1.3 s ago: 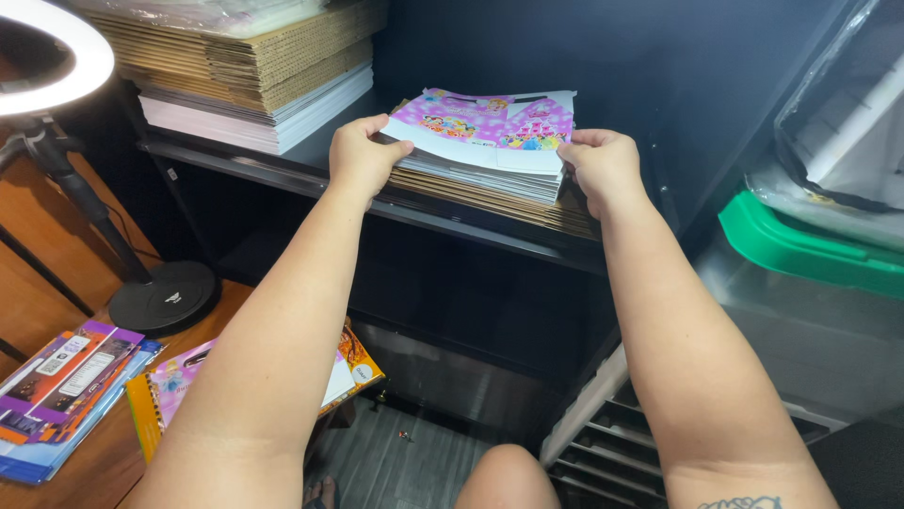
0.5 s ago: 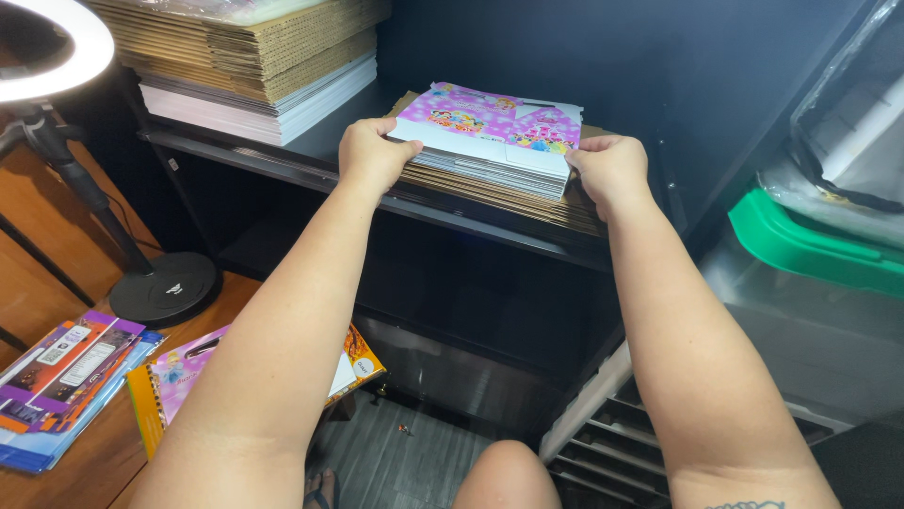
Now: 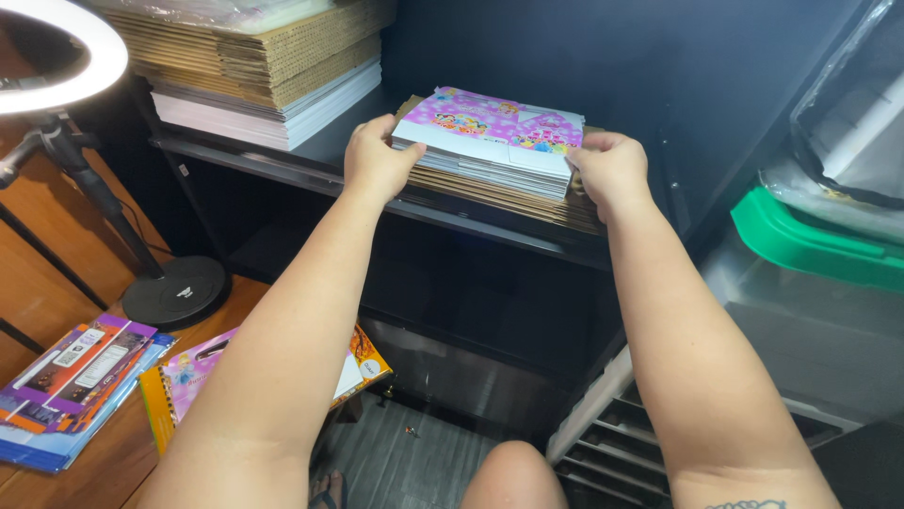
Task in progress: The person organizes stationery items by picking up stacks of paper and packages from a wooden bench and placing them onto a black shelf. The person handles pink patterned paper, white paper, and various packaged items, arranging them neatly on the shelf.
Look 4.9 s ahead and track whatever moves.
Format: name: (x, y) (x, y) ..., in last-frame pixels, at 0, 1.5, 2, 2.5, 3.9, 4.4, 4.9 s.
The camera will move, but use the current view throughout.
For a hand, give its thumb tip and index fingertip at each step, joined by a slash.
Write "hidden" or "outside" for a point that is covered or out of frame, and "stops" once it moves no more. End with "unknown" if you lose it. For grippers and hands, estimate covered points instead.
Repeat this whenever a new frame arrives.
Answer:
pink princess-print flat paper box: (198, 368) (259, 378) stops
left hand: (424, 147)/(392, 121) (207, 439)/(180, 424) (209, 443)/(173, 427) stops
right hand: (570, 153)/(584, 142) (339, 372)/(352, 345) stops

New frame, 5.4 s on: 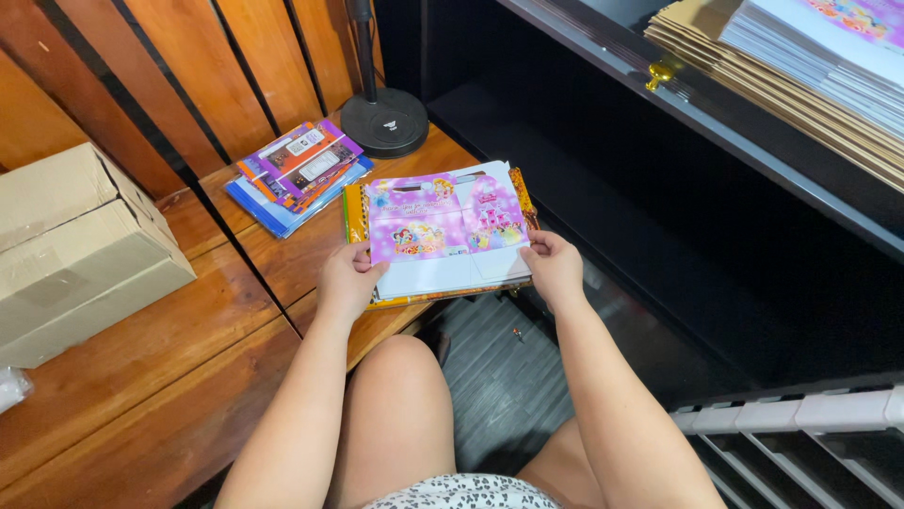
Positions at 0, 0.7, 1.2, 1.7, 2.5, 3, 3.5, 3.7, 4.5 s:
pink princess-print flat paper box: (446, 229) (479, 165) outside outside outside (886, 30) (877, 32) (880, 30) (883, 26)
left hand: (387, 267)/(367, 246) (390, 219)/(379, 172) (725, 36)/outside outside (817, 29)/outside (791, 36)/outside (781, 28)/outside (781, 28)/outside (573, 138)/(571, 106)
right hand: (522, 251)/(528, 236) (597, 217)/(601, 193) outside outside outside outside outside outside outside

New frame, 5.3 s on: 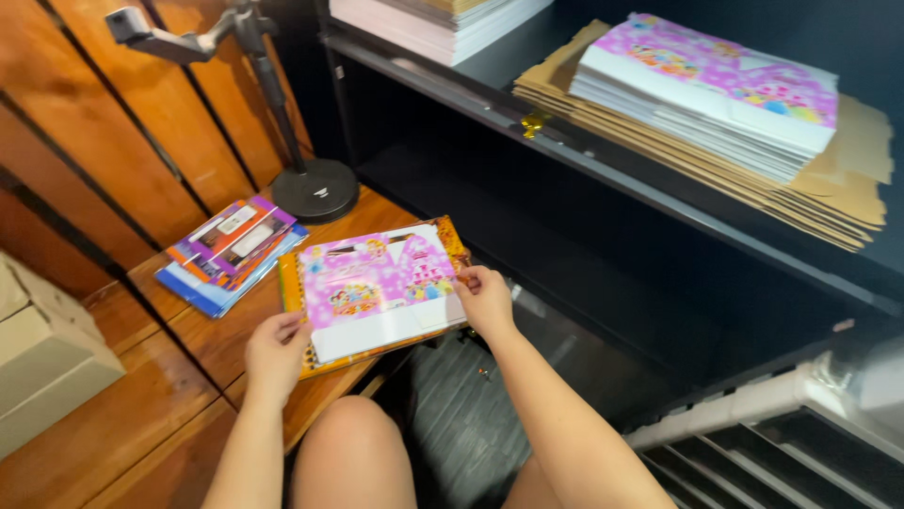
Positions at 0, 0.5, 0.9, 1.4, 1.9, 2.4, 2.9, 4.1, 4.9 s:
pink princess-print flat paper box: (384, 291) (381, 291) (380, 287) (376, 286) (374, 286) (374, 286) (375, 286) (366, 284) (506, 109)
left hand: (311, 324)/(299, 313) (326, 328)/(306, 309) (328, 321)/(306, 307) (318, 315)/(302, 306) (315, 320)/(298, 307) (318, 323)/(302, 306) (318, 323)/(302, 305) (302, 315)/(285, 297) (409, 236)/(348, 121)
right hand: (456, 285)/(461, 276) (449, 292)/(463, 280) (450, 292)/(460, 279) (448, 293)/(458, 277) (446, 297)/(456, 280) (446, 298)/(456, 282) (448, 298)/(455, 281) (442, 291)/(450, 274) (669, 165)/(664, 140)

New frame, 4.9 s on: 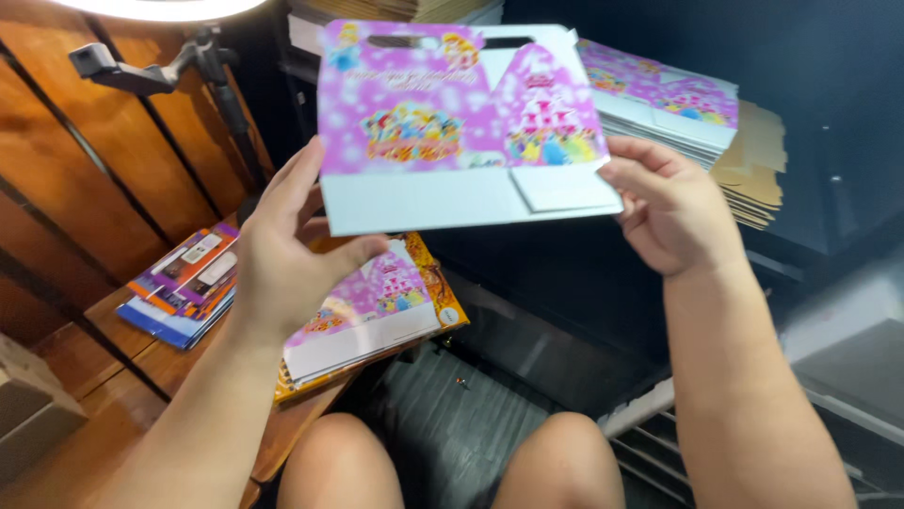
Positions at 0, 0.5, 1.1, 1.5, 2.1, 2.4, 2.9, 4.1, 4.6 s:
pink princess-print flat paper box: (463, 127) (628, 24) (635, 60) (627, 78) (623, 88) stops
left hand: (384, 246)/(320, 144) (526, 70)/(512, 14) (548, 73)/(534, 39) (549, 85)/(532, 55) (551, 91)/(527, 66) (550, 92)/(525, 69) (522, 97)/(500, 62) (290, 349)/(270, 338) (301, 350)/(275, 337)
right hand: (606, 168)/(600, 147) (751, 96)/(760, 78) (737, 101)/(748, 92) (726, 111)/(735, 101) (718, 122)/(728, 118) (718, 123)/(729, 121) (792, 98)/(802, 85) (431, 307)/(435, 293) (420, 314)/(427, 294)

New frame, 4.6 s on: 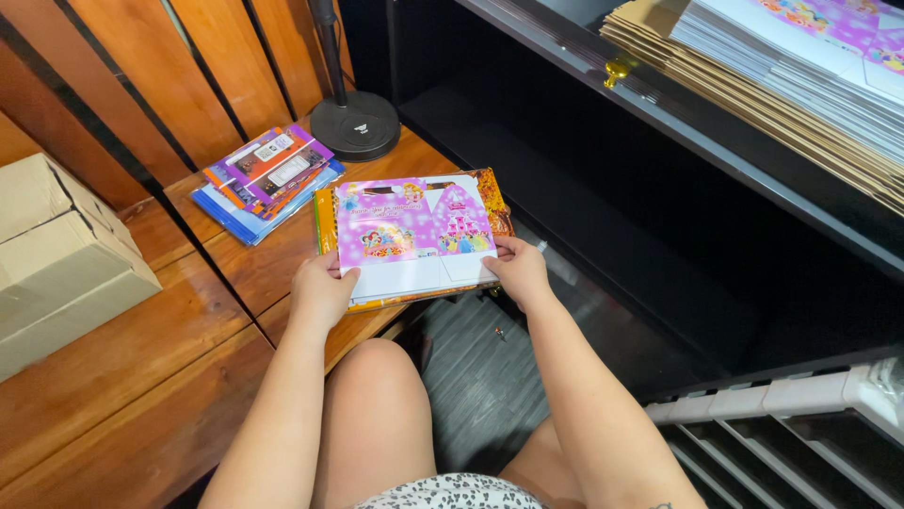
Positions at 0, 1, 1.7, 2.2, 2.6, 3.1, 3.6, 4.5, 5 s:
pink princess-print flat paper box: (415, 238) (415, 236) (416, 236) (416, 234) (417, 234) (415, 236) (414, 235) (411, 230) (432, 139)
left hand: (360, 272)/(337, 254) (354, 269)/(335, 252) (353, 271)/(338, 253) (353, 272)/(338, 252) (354, 271)/(338, 252) (355, 269)/(339, 251) (357, 270)/(340, 251) (342, 263)/(332, 243) (323, 211)/(298, 167)
right hand: (482, 262)/(492, 242) (485, 262)/(496, 242) (487, 261)/(497, 242) (487, 260)/(497, 241) (488, 260)/(498, 241) (488, 259)/(496, 242) (484, 254)/(494, 243) (486, 243)/(492, 223) (556, 181)/(566, 141)

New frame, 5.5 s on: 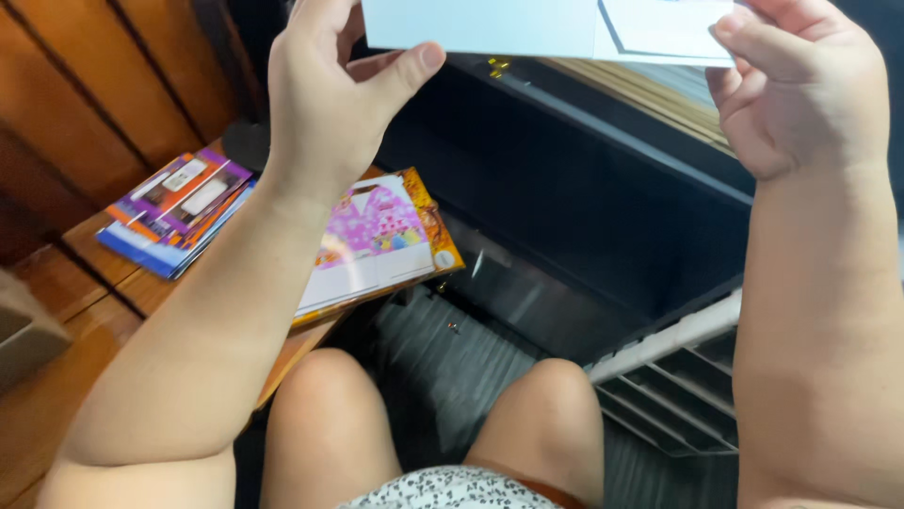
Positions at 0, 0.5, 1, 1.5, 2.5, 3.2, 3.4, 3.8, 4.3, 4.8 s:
pink princess-print flat paper box: (544, 14) outside outside outside (660, 9) (660, 9) (661, 8) (658, 18) stops
left hand: (435, 46)/outside outside outside (578, 10)/outside (572, 16)/outside (571, 10)/outside (568, 13)/outside (520, 82)/(511, 44) (295, 269)/(283, 252) (280, 299)/(262, 286)
right hand: (719, 26)/outside outside (788, 22)/(805, 10) (773, 43)/(786, 33) (757, 61)/(766, 59) (748, 63)/(767, 60) (750, 62)/(770, 61) (823, 24)/(845, 14) (562, 158)/(567, 142) (435, 251)/(438, 238)

